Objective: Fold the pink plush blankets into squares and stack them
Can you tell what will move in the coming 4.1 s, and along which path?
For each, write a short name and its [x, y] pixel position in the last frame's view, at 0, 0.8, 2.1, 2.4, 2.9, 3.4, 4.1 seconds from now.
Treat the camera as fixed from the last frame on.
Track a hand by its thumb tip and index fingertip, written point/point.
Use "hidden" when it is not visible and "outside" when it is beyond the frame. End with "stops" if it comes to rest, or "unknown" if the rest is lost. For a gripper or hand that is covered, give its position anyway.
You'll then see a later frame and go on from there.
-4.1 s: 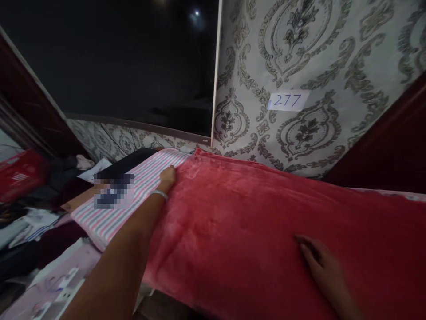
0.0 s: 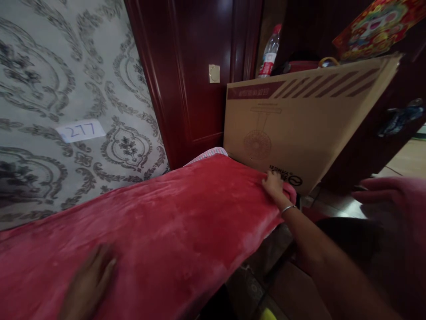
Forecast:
pink plush blanket: [156, 236] [179, 222] [187, 219] [188, 220] [188, 218] [188, 222] [188, 222]
right hand: [265, 180]/[266, 174] [228, 162]/[229, 161] [224, 152]/[223, 152] [227, 158]/[226, 154] [215, 158]/[213, 154] [208, 160]/[207, 156] [191, 170]/[190, 170]

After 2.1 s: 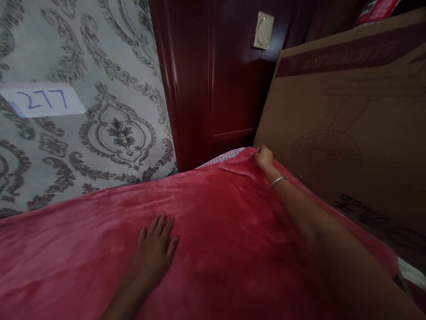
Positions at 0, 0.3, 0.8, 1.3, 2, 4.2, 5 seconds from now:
pink plush blanket: [190, 258] [192, 253] [192, 250] [192, 252] [192, 252] [185, 292] outside
right hand: [255, 155]/[253, 154] [258, 165]/[256, 157] [239, 161]/[237, 155] [229, 163]/[228, 157] [205, 174]/[204, 173] unknown

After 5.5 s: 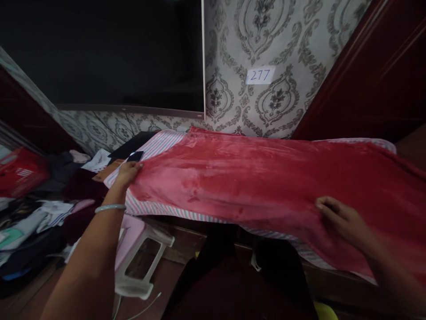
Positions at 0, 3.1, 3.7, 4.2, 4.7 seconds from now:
pink plush blanket: [273, 182] [271, 187] [259, 179] [267, 183] [267, 183]
left hand: [143, 166]/[139, 171] [156, 165]/[155, 167] [141, 174]/[138, 181] [191, 161]/[189, 149] [227, 166]/[223, 158]

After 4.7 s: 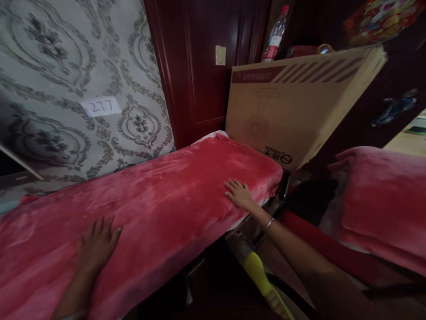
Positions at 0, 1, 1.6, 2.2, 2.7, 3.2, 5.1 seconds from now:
left hand: [118, 227]/[112, 217] [119, 232]/[109, 223] [175, 203]/[169, 194] [27, 261]/[18, 260] [156, 200]/[154, 189] [44, 229]/[39, 228] [134, 186]/[128, 180]
right hand: [226, 191]/[225, 184] [219, 184]/[219, 177] [192, 194]/[190, 186] [193, 195]/[192, 187] [173, 186]/[172, 182] [173, 191]/[173, 185] [169, 187]/[168, 181]

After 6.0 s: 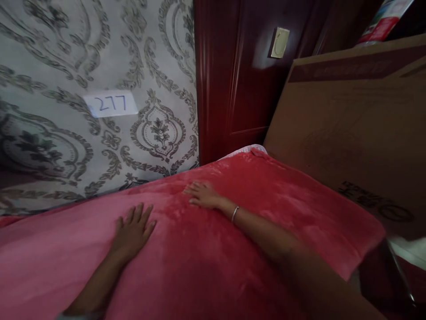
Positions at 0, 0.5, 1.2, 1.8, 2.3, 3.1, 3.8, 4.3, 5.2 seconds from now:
left hand: [151, 222]/[150, 207] [148, 224]/[149, 209] [153, 224]/[151, 209] [155, 225]/[153, 209] [151, 219]/[149, 205] [141, 276]/[141, 247] [149, 268]/[147, 239] [155, 278]/[149, 250] unknown
right hand: [189, 203]/[185, 192] [255, 162]/[256, 159] [178, 209]/[169, 198] [239, 164]/[241, 160] [202, 218]/[194, 205] unknown

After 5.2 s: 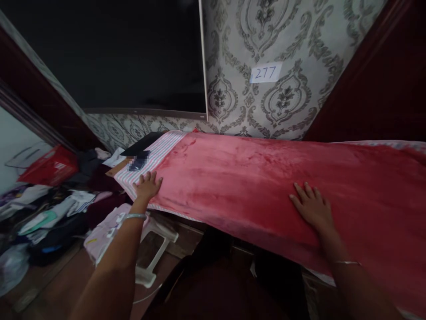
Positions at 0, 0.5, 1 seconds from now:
left hand: [162, 178]/[157, 172] [203, 168]/[201, 159] [161, 177]/[159, 170]

